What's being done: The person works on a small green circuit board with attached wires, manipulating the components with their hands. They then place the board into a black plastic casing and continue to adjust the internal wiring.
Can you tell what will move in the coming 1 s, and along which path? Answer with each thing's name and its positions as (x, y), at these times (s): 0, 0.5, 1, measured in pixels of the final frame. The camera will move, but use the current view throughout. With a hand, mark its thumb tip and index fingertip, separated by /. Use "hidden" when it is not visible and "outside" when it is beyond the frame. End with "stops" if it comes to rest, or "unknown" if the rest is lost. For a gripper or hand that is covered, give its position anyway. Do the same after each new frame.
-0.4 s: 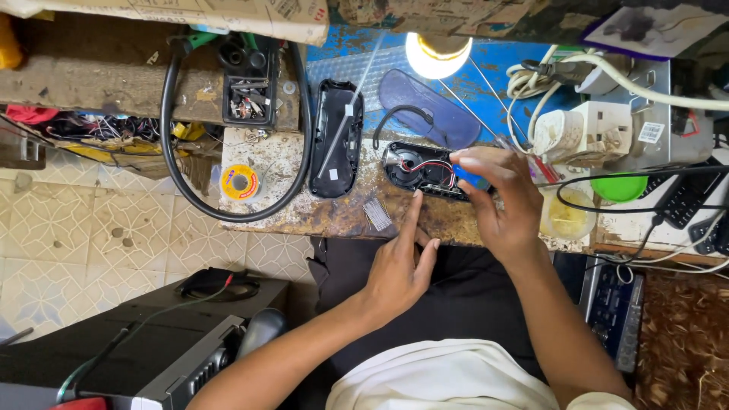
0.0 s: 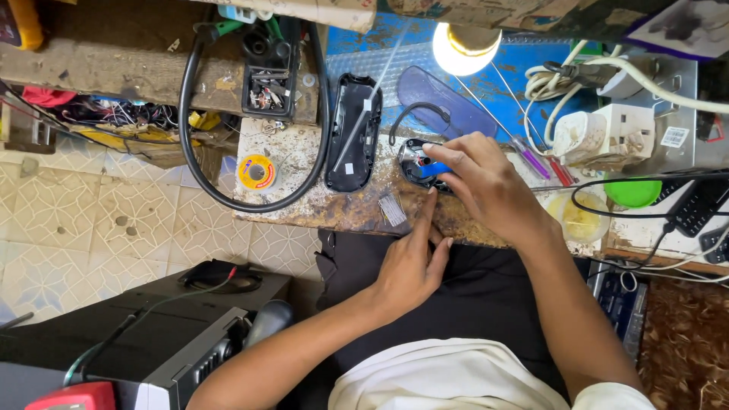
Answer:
blue cylindrical battery with wires: (435, 170) (422, 173) (420, 175)
right hand: (442, 172)/(423, 148) (426, 176)/(430, 172) (427, 177)/(435, 176)

